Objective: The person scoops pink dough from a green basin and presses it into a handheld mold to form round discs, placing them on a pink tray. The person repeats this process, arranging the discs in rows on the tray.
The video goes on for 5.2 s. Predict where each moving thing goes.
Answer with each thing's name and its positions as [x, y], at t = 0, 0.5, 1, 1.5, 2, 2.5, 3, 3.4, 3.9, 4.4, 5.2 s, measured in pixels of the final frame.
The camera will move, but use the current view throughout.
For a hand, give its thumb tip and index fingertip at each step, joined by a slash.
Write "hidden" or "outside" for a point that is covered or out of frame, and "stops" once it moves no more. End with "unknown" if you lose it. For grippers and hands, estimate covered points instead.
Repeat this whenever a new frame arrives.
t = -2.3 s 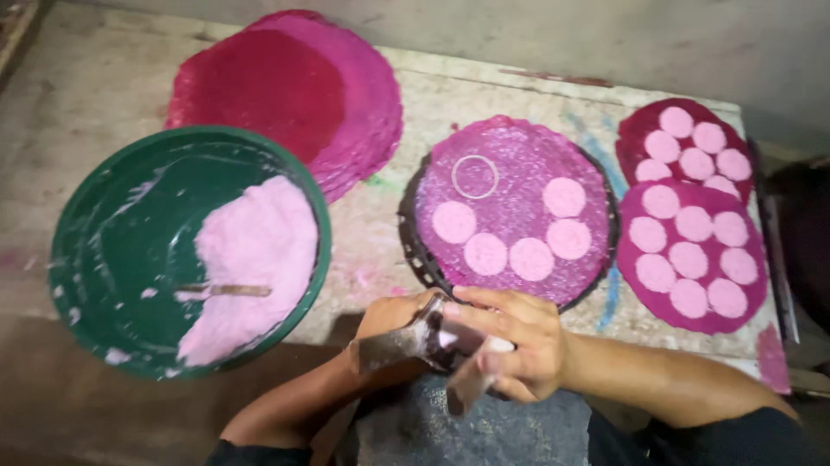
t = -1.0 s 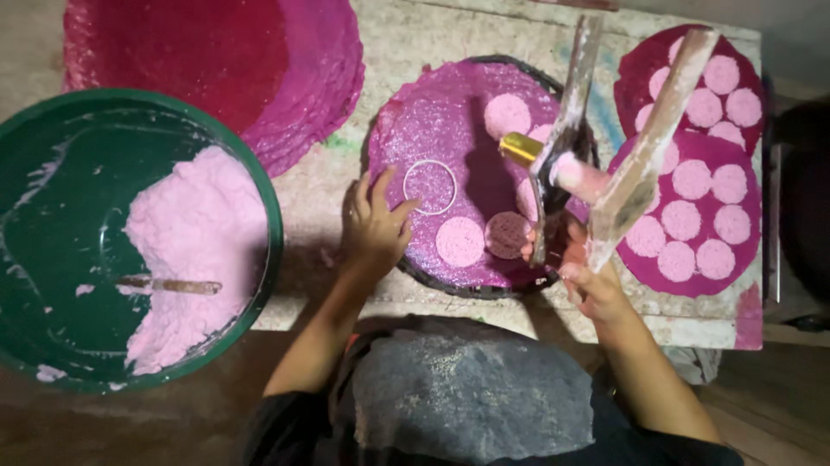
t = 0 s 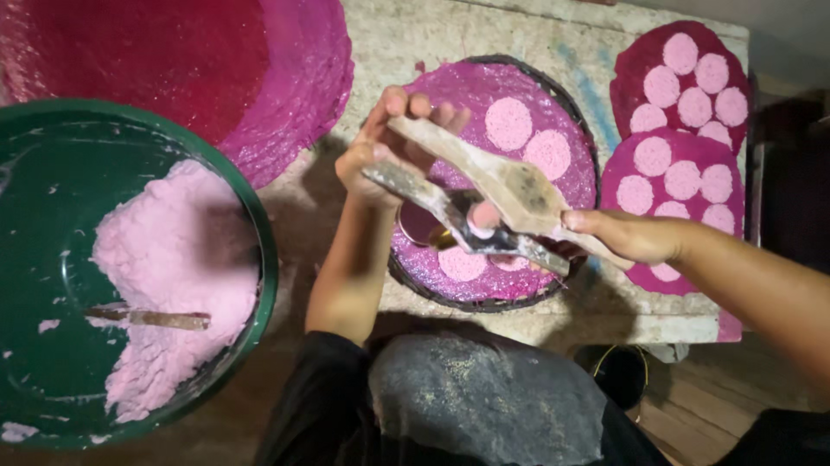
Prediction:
wooden press holder with brass barrel: [469, 227] [419, 214] [434, 195] [443, 217] [437, 197] [526, 176] [613, 202] [645, 234] [525, 234] [490, 218] [496, 212]
wooden press plunger: [519, 192] [447, 185] [466, 175] [467, 187] [466, 176] [592, 192] [664, 232] [693, 265] [556, 207] [518, 195] [523, 189]
white ring mold: [423, 220] [423, 220] [423, 220] [423, 220] [423, 220] [431, 221] [444, 207] [490, 206] [491, 215] stops
left hand: [384, 158]/[397, 122] [306, 129]/[327, 120] [334, 107]/[362, 105] [353, 126]/[371, 119] [346, 104]/[368, 105] [432, 256]/[429, 177] [439, 237]/[436, 167] [486, 229]/[492, 164] [430, 116]/[479, 126] [398, 125]/[426, 142] [415, 118]/[438, 134]
right hand: [569, 216]/[544, 236] [499, 202]/[482, 247] [505, 200]/[501, 210] [511, 208]/[505, 246] [499, 200]/[490, 204] [602, 255]/[551, 227] [661, 281]/[603, 253] [688, 315]/[629, 300] [589, 227]/[570, 263] [556, 211]/[551, 242] [556, 201]/[564, 241]

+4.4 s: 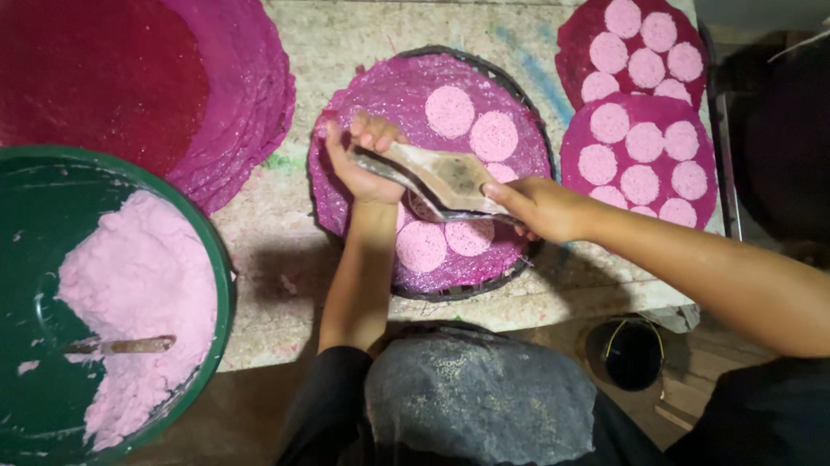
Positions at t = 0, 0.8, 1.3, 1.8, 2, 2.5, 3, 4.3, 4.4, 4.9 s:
wooden press holder with brass barrel: [431, 202] [438, 196] [435, 173] [520, 144] [562, 153] [568, 173] [342, 424] outside outside outside
wooden press plunger: [454, 176] [460, 169] [456, 153] [559, 145] [598, 157] [604, 173] [416, 454] outside outside outside
white ring mold: [428, 201] [428, 201] [428, 201] [437, 194] [437, 193] [406, 148] [387, 146] stops
dough spatula: [119, 346] [119, 346] [119, 346] [119, 346] [119, 346] [119, 346] [119, 346] [77, 348] [90, 349] [165, 360]
left hand: [327, 125]/[356, 137] [343, 116]/[368, 128] [333, 93]/[361, 107] [438, 227]/[433, 161] [440, 226]/[437, 156] [429, 187]/[407, 102] [380, 459]/[397, 409] outside outside outside
right hand: [490, 185]/[499, 218] [493, 176]/[514, 216] [487, 164]/[499, 186] [588, 195]/[543, 199] [615, 209]/[561, 208] [603, 232]/[561, 224] [469, 417]/[453, 347] [112, 354]/[82, 330] [99, 344]/[95, 326] [180, 361]/[154, 376]

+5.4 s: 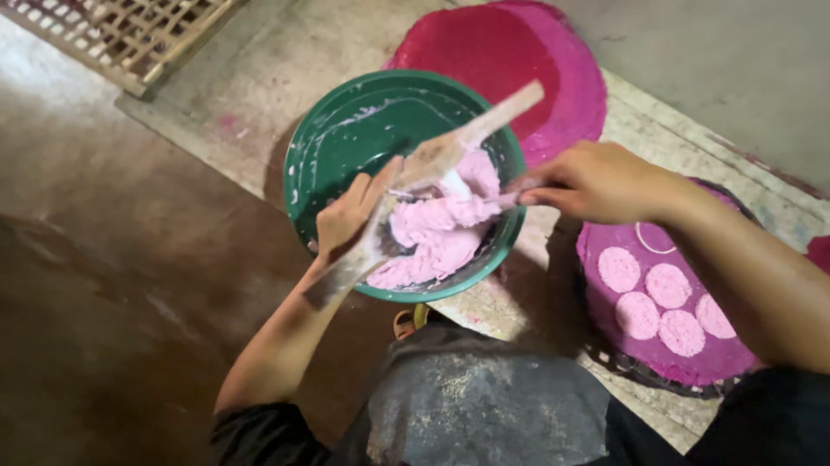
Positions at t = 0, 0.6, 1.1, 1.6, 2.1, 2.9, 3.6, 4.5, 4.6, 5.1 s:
wooden press holder with brass barrel: [383, 236] [407, 237] [378, 218] [381, 229] [358, 209] [302, 168] [577, 306] [808, 345] [816, 348] [805, 315]
wooden press plunger: [434, 158] [458, 163] [423, 144] [428, 153] [375, 124] [300, 98] [732, 338] outside outside outside
dough spatula: [482, 205] [462, 222] [460, 205] [451, 214] [404, 181] [417, 232] stops
round black basket tray: [674, 287] [674, 287] [674, 287] [674, 287] [674, 287] [674, 287] [674, 287] [672, 277] [676, 277] [696, 266]
left hand: [402, 219]/[391, 159] [423, 222]/[411, 170] [416, 217]/[414, 198] [406, 213]/[390, 161] [385, 197]/[361, 164] [334, 173]/[317, 150] [603, 334]/[604, 301] [668, 201]/[650, 189] [659, 196]/[653, 184] [609, 276]/[612, 212]
right hand: [520, 205]/[503, 196] [517, 241]/[503, 221] [538, 219]/[525, 207] [534, 229]/[520, 207] [476, 218]/[459, 187] [457, 255]/[437, 234] [763, 376]/[751, 350] [788, 458]/[772, 398] [794, 459]/[774, 397] [791, 417]/[767, 361]

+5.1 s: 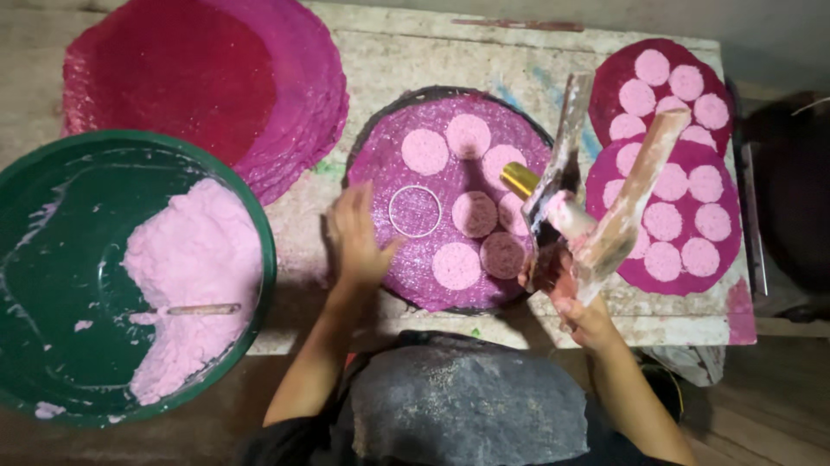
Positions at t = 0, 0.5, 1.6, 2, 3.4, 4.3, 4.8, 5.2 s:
wooden press holder with brass barrel: [547, 197] [547, 208] [434, 184] [421, 191] [430, 170] [556, 189] [539, 205] [426, 269]
wooden press plunger: [610, 233] [606, 245] [468, 156] [448, 162] [457, 148] [608, 209] [587, 222] [457, 234]
white ring mold: [415, 211] [429, 200] [426, 195] [426, 195] [426, 195] [428, 205] [410, 245] [401, 260]
left hand: [401, 238]/[362, 182] [434, 231]/[404, 171] [352, 105]/[363, 94] [339, 109]/[354, 100] [352, 78]/[376, 70] [436, 239]/[401, 179] [423, 276]/[379, 208] [305, 182]/[353, 183]
right hand: [560, 304]/[545, 249] [560, 309]/[542, 259] [513, 165]/[500, 201] [488, 171]/[476, 221] [490, 169]/[491, 202] [608, 264]/[568, 221] [594, 277]/[549, 251] [495, 246]/[492, 284]

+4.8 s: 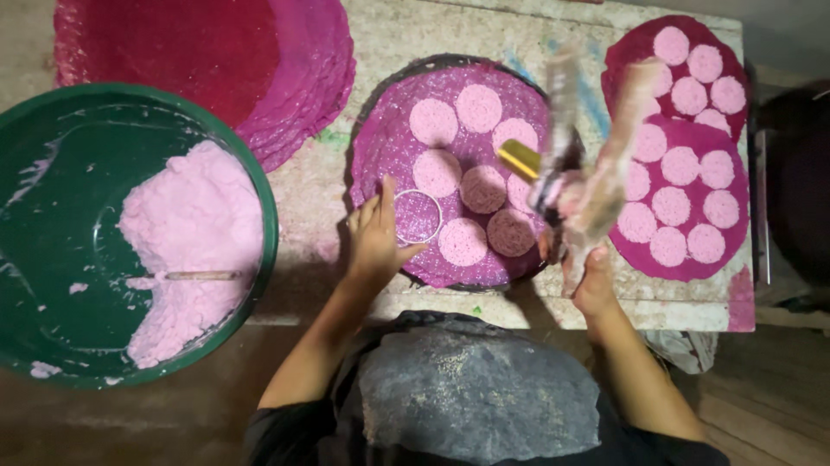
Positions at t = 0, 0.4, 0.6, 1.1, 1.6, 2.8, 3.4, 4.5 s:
wooden press holder with brass barrel: [550, 179] [438, 233] [419, 218] [428, 210] [407, 217] [448, 168] [350, 101] [253, 93]
wooden press plunger: [599, 197] [472, 196] [442, 189] [448, 184] [430, 193] [492, 164] [324, 80] [235, 101]
white ring mold: [415, 216] [407, 228] [407, 228] [407, 228] [407, 228] [412, 217] [333, 265] hidden
left hand: [427, 249]/[385, 177] [311, 141]/[362, 144] [297, 146]/[331, 156] [333, 153]/[349, 159] [307, 149]/[330, 160] [421, 241]/[389, 181] [361, 284]/[309, 238] [369, 184]/[362, 161]
right hand: [604, 253]/[557, 227] [503, 218]/[497, 258] [475, 204]/[492, 244] [475, 201]/[494, 217] [458, 207]/[467, 232] [527, 206]/[490, 214] [339, 139]/[363, 113] [557, 154]/[565, 144]

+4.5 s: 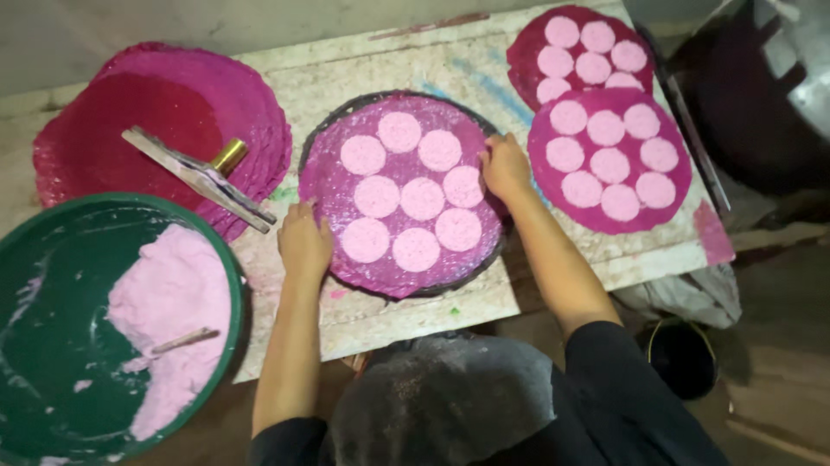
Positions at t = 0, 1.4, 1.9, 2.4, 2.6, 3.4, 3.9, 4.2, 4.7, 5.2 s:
wooden press holder with brass barrel: [210, 173] [210, 173] [210, 173] [237, 166] [232, 164] [292, 371] [248, 450] [92, 457] [111, 396] [124, 389]
wooden press plunger: [195, 183] [195, 183] [195, 183] [223, 174] [217, 171] [342, 336] [296, 406] [220, 300] [74, 320] [85, 323]
white ring mold: hidden [312, 304] [312, 304] [312, 304] [337, 292] [337, 259] [337, 234] stops
dough spatula: [176, 344] [176, 344] [176, 344] [176, 344] [176, 344] [176, 344] [176, 344] [166, 342] [149, 338] [205, 362]
round pink mesh mat: [402, 194] [604, 212] [610, 196] [610, 196] [610, 196] [610, 196] hidden hidden hidden hidden
left hand: [324, 220]/[313, 201] [573, 153]/[572, 141] [328, 229]/[313, 217] [299, 303]/[292, 302] [321, 296]/[315, 291] [314, 382]/[324, 328] [176, 462]/[180, 420] outside [61, 399]/[28, 401] [76, 386]/[11, 393]
right hand: [476, 145]/[481, 135] [726, 234]/[726, 228] [482, 207]/[475, 180] [231, 213]/[229, 173] [217, 203]/[220, 166] [311, 339]/[260, 292] [183, 435]/[218, 414] [106, 305]/[90, 292] [164, 355]/[154, 336] [220, 348]/[193, 356]

